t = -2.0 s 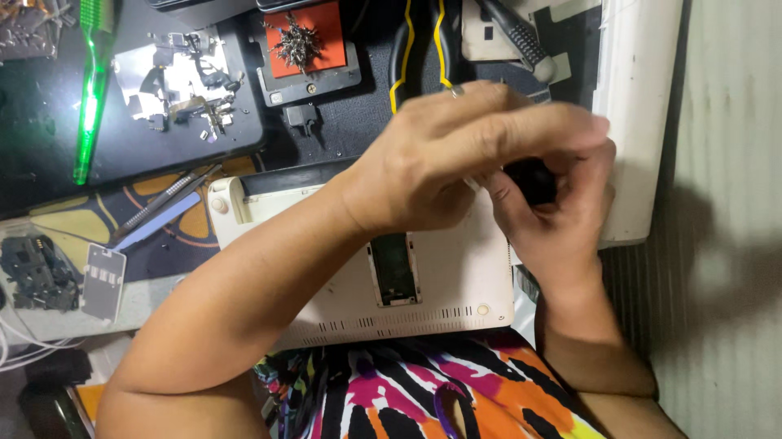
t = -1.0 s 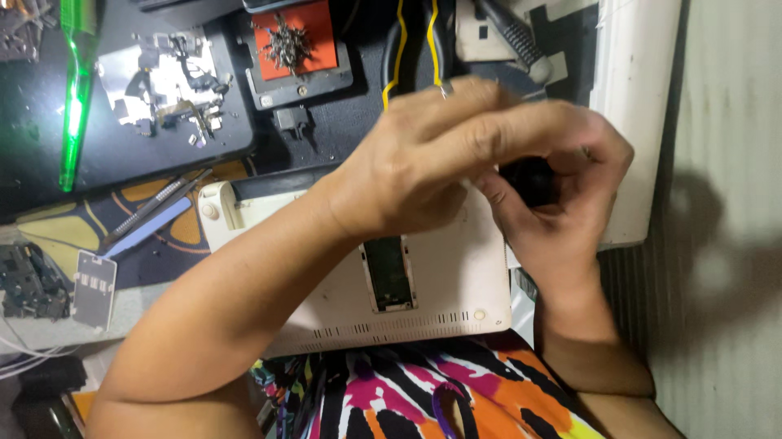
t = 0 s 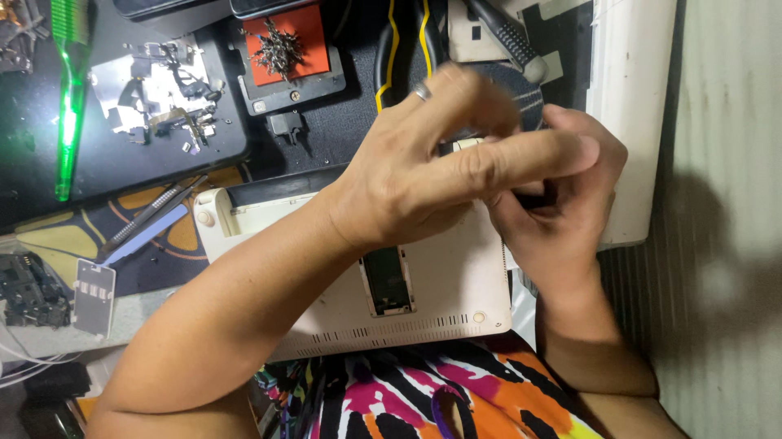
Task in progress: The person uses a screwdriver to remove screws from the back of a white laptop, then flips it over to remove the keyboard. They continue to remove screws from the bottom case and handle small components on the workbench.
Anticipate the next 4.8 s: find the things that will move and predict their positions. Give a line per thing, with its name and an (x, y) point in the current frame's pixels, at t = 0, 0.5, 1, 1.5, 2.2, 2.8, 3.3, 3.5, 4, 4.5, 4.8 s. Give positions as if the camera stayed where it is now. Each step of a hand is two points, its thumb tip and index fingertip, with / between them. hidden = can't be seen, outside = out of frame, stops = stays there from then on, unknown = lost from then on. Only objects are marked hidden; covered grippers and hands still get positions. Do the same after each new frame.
white laptop: (356, 262) (355, 261) (357, 263) (356, 262) (345, 279) (371, 264) (347, 298) (355, 288) (363, 280) (364, 271) (387, 253)
screwdriver with red cap: (538, 159) (518, 154) hidden hidden hidden (60, 318) (262, 318) (288, 295) (299, 301) (292, 288) (173, 347)
left hand: (496, 160)/(558, 136) (499, 168)/(557, 143) (505, 159)/(562, 120) (492, 167)/(545, 130) (470, 193)/(518, 157) (124, 353)/(68, 326) (270, 322)/(251, 301) (283, 300)/(276, 276) (278, 304)/(279, 265) (287, 293)/(271, 267) (210, 342)/(167, 334)
right hand: (486, 177)/(560, 126) (477, 178)/(562, 124) (477, 179)/(560, 130) (481, 178)/(563, 124) (475, 189)/(541, 146) (477, 198)/(483, 174) (402, 331)/(404, 309) (381, 351)/(377, 329) (375, 354)/(378, 321) (368, 355)/(355, 329) (380, 326)/(385, 300)

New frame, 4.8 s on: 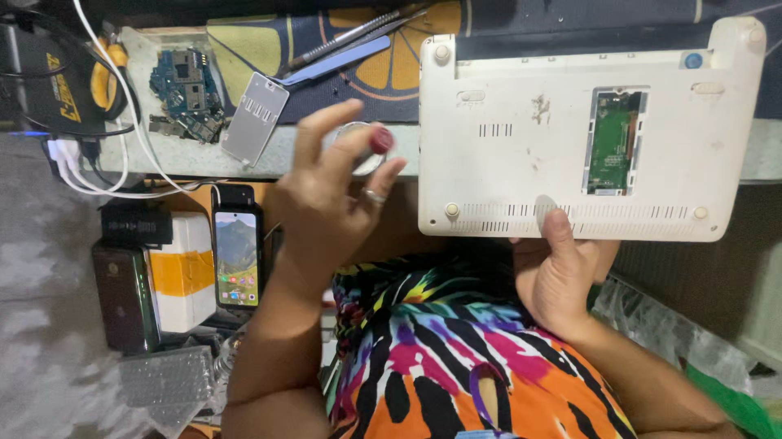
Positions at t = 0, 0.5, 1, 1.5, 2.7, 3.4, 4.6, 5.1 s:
white laptop: (584, 138) (630, 130) (623, 164) (536, 208) (544, 158) stops
screwdriver with red cap: (370, 151) (244, 40) (289, 101) (334, 159) (358, 207) (241, 166) (233, 133) (326, 87)
small round white container: (354, 148) (262, 37) hidden hidden hidden hidden hidden hidden
left hand: (401, 161)/(376, 132) (294, 50)/(250, 30) (278, 2)/outside (379, 177)/(392, 142) (389, 191)/(393, 205) (272, 163)/(270, 161) (262, 131)/(185, 123) (338, 92)/(257, 36)
right hand: (556, 209)/(555, 189) (666, 222)/(668, 181) (706, 217)/(681, 191) (704, 230)/(629, 190) (602, 124)/(597, 83) (437, 263)/(393, 190) (402, 183)/(395, 141) (439, 149)/(423, 118)

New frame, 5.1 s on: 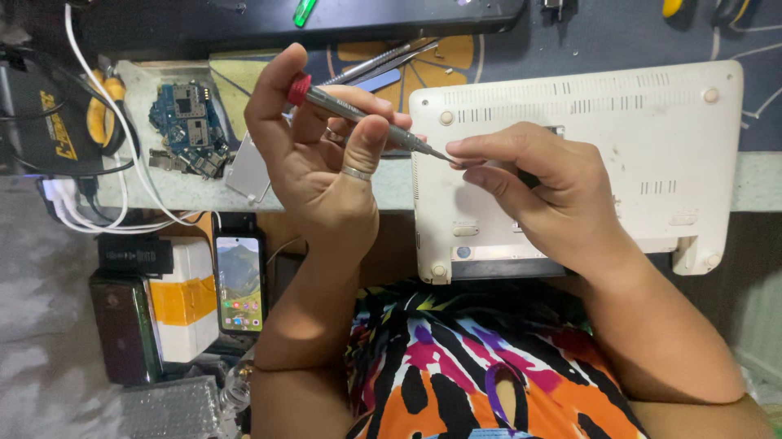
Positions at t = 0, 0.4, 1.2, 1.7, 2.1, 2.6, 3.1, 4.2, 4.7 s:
white laptop: (572, 177) (572, 177) (572, 177) (572, 177) (572, 177) (578, 165) stops
screwdriver with red cap: (364, 118) (367, 115) (389, 184) (388, 179) (375, 107) (410, 68) (416, 59) (420, 54) (423, 66)
tiny screw: hidden (462, 162) (462, 172) (464, 169) (430, 111) hidden hidden hidden hidden
left hand: (376, 124)/(295, 68) (374, 118)/(296, 58) (421, 197)/(324, 167) (431, 188)/(324, 153) (403, 119)/(326, 44) (426, 86)/(395, 34) (431, 73)/(401, 27) (436, 68)/(412, 28) (422, 71)/(407, 32)
right hand: (471, 176)/(458, 147) (473, 167)/(470, 155) (478, 170)/(484, 160) (476, 173)/(483, 154) (455, 184)/(466, 130) (444, 179)/(454, 127) stops

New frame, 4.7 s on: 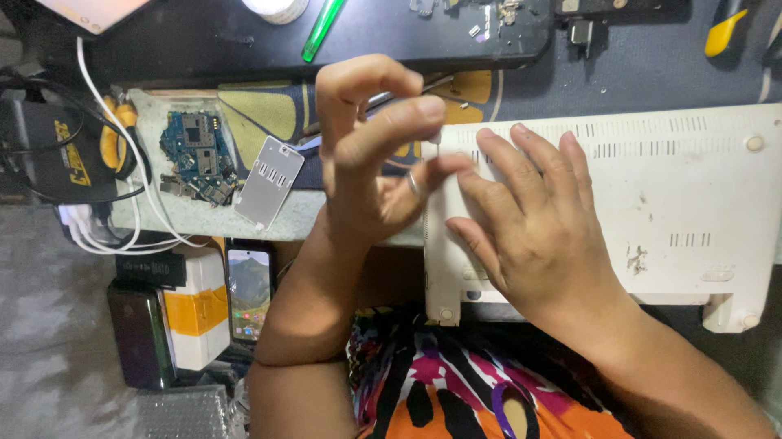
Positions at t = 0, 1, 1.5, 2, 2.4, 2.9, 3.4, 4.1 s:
white laptop: (600, 213) (594, 215) (596, 220) (596, 221) (593, 228) (581, 228) (583, 229) (609, 229)
screwdriver with red cap: (434, 128) (440, 118) (447, 127) (311, 146) (195, 163) (303, 157) (314, 150) (451, 189)
left hand: (433, 129)/(416, 97) (449, 133)/(435, 95) (437, 130)/(439, 103) (454, 145)/(460, 119) (241, 162)/(104, 158) (331, 159)/(260, 127) (346, 153)/(270, 120) (482, 205)/(391, 161)
right hand: (454, 226)/(467, 174) (455, 226)/(465, 175) (456, 230)/(466, 177) (436, 272)/(466, 178) (436, 271)/(442, 204) (431, 262)/(434, 212) (433, 264)/(436, 207) (509, 197)/(523, 170)

